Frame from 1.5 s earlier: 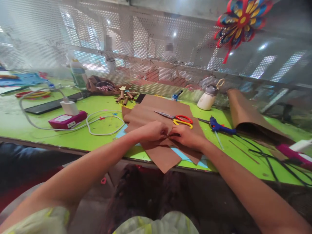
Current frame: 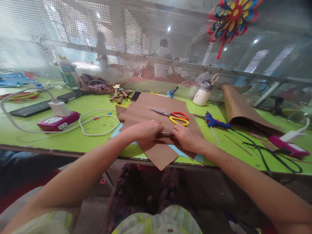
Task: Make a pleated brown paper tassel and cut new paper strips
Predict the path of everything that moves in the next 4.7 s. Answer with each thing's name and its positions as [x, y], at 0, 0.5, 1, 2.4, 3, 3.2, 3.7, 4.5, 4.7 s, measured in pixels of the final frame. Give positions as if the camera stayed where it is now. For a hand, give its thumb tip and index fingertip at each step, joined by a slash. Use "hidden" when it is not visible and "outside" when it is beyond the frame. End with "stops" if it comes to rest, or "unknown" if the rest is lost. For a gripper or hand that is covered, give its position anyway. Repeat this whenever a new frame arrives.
pleated brown paper strip: [166, 137] [166, 138] [164, 138] [167, 124] [167, 123] [167, 122] [168, 124] stops
left hand: [165, 140]/[157, 137] [160, 138]/[155, 137] [154, 137]/[155, 138] [168, 122]/[171, 123] [166, 124]/[162, 129] [165, 125]/[156, 130] [163, 124]/[156, 129] [164, 128]/[167, 138] [164, 125]/[166, 131]
right hand: [174, 137]/[174, 139] [175, 138]/[176, 140] [174, 138]/[176, 140] [170, 117]/[172, 122] [170, 120]/[171, 123] [172, 119]/[171, 122] [174, 116]/[172, 119] [173, 129]/[169, 126] [173, 124]/[168, 121]

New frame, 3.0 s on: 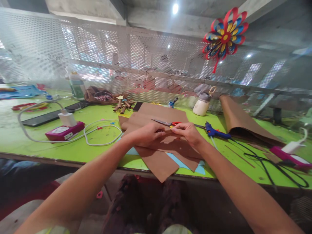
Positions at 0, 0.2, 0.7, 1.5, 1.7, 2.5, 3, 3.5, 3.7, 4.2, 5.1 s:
pleated brown paper strip: [168, 133] [168, 133] [169, 134] [171, 135] [171, 134] [164, 145] [166, 146] [167, 145] [167, 145] [167, 147] [166, 149]
left hand: [167, 135]/[164, 140] [167, 135]/[158, 140] [165, 134]/[158, 139] [166, 138]/[169, 148] [166, 136]/[168, 141] [160, 144]/[156, 146] [163, 146]/[164, 147] [166, 149]/[159, 149] [160, 147]/[160, 148] [154, 147]/[164, 147] [157, 148]/[160, 149]
right hand: [172, 130]/[172, 133] [173, 129]/[173, 132] [175, 126]/[173, 129] [174, 139]/[170, 136] [175, 134]/[169, 132] [168, 146]/[166, 146] [168, 145]/[166, 148] [171, 146]/[171, 147] [171, 147]/[172, 148] [177, 147]/[176, 150] [177, 150]/[176, 151]

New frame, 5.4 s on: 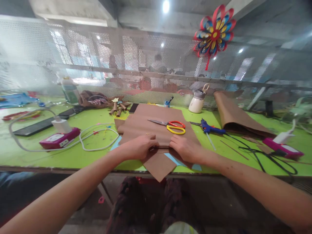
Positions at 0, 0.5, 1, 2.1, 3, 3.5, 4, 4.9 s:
pleated brown paper strip: [163, 149] [162, 135] [163, 138] [163, 142] [162, 137] [164, 137] [171, 131] [164, 144]
left hand: [155, 149]/[157, 151] [164, 134]/[159, 138] [164, 137]/[164, 141] [162, 141]/[158, 146] [162, 136]/[156, 142] [160, 134]/[153, 139] [159, 132]/[159, 139] [164, 143]/[162, 146]
right hand: [175, 148]/[174, 151] [173, 132]/[169, 135] [168, 135]/[166, 139] [167, 141]/[164, 144] [168, 131]/[175, 136] [172, 130]/[178, 135] unknown

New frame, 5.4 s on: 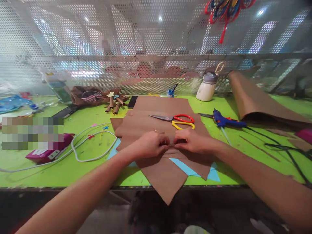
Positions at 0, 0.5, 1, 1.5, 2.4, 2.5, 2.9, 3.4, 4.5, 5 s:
pleated brown paper strip: [171, 149] [172, 147] [173, 148] [172, 148] [171, 144] [168, 142] [164, 140] [168, 136] [171, 136] [171, 135]
left hand: [167, 147]/[167, 148] [167, 147]/[166, 149] [164, 147]/[163, 151] [164, 150]/[163, 152] [163, 146]/[162, 148] [166, 141]/[161, 146] [171, 137]/[172, 145] [174, 136]/[173, 144] [174, 136]/[173, 140] [174, 135]/[166, 142]
right hand: [176, 146]/[175, 147] [177, 146]/[179, 148] [179, 147]/[181, 149] [181, 147]/[182, 150] [183, 142]/[179, 145] [180, 138]/[176, 141] [177, 133]/[170, 135] [172, 129]/[176, 138] [175, 130]/[173, 127] [177, 126]/[176, 123]

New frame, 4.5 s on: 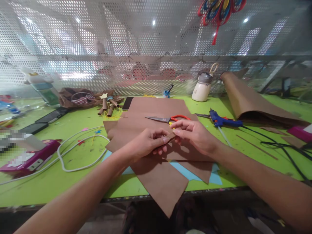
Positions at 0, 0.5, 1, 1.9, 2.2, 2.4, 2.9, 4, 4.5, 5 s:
pleated brown paper strip: [169, 139] [170, 138] [170, 137] [172, 132] [173, 133] [174, 132] [173, 133] [171, 131] [176, 127] [177, 127]
left hand: [173, 139]/[172, 143] [173, 138]/[165, 146] [173, 138]/[169, 142] [170, 139]/[174, 136] [169, 139]/[175, 136] [169, 139]/[174, 136] [170, 139]/[173, 138] [165, 136]/[167, 139] [168, 138]/[167, 141] [169, 139]/[164, 144]
right hand: [174, 132]/[172, 129] [175, 127]/[175, 125] [172, 131]/[170, 132] [175, 135]/[174, 126] [175, 135]/[177, 132] [175, 135]/[176, 133] [173, 135]/[174, 132] [180, 124]/[179, 123] [170, 134]/[169, 130] [179, 126]/[178, 125]

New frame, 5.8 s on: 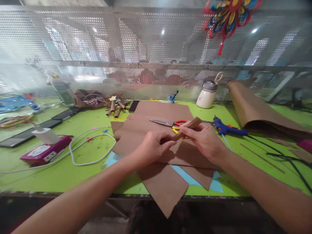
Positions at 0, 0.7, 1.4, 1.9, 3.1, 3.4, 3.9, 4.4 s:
pleated brown paper strip: [183, 132] [181, 134] [177, 146] [164, 128] [140, 108] [141, 109] [142, 110] [140, 113]
red and yellow handled scissors: [174, 125] [174, 125] [174, 125] [173, 123] [181, 127] [179, 130] stops
left hand: [174, 143]/[174, 143] [178, 142]/[171, 152] [178, 148]/[179, 150] [166, 129]/[166, 131] [143, 110]/[141, 108] [145, 111]/[144, 107] [147, 112]/[144, 110] [144, 114]/[142, 115]
right hand: [181, 130]/[182, 129] [191, 117]/[184, 123] [183, 120]/[176, 129] [182, 123]/[181, 128] [179, 138]/[175, 127] [176, 139]/[174, 128] [175, 140]/[173, 129] [178, 137]/[176, 127]

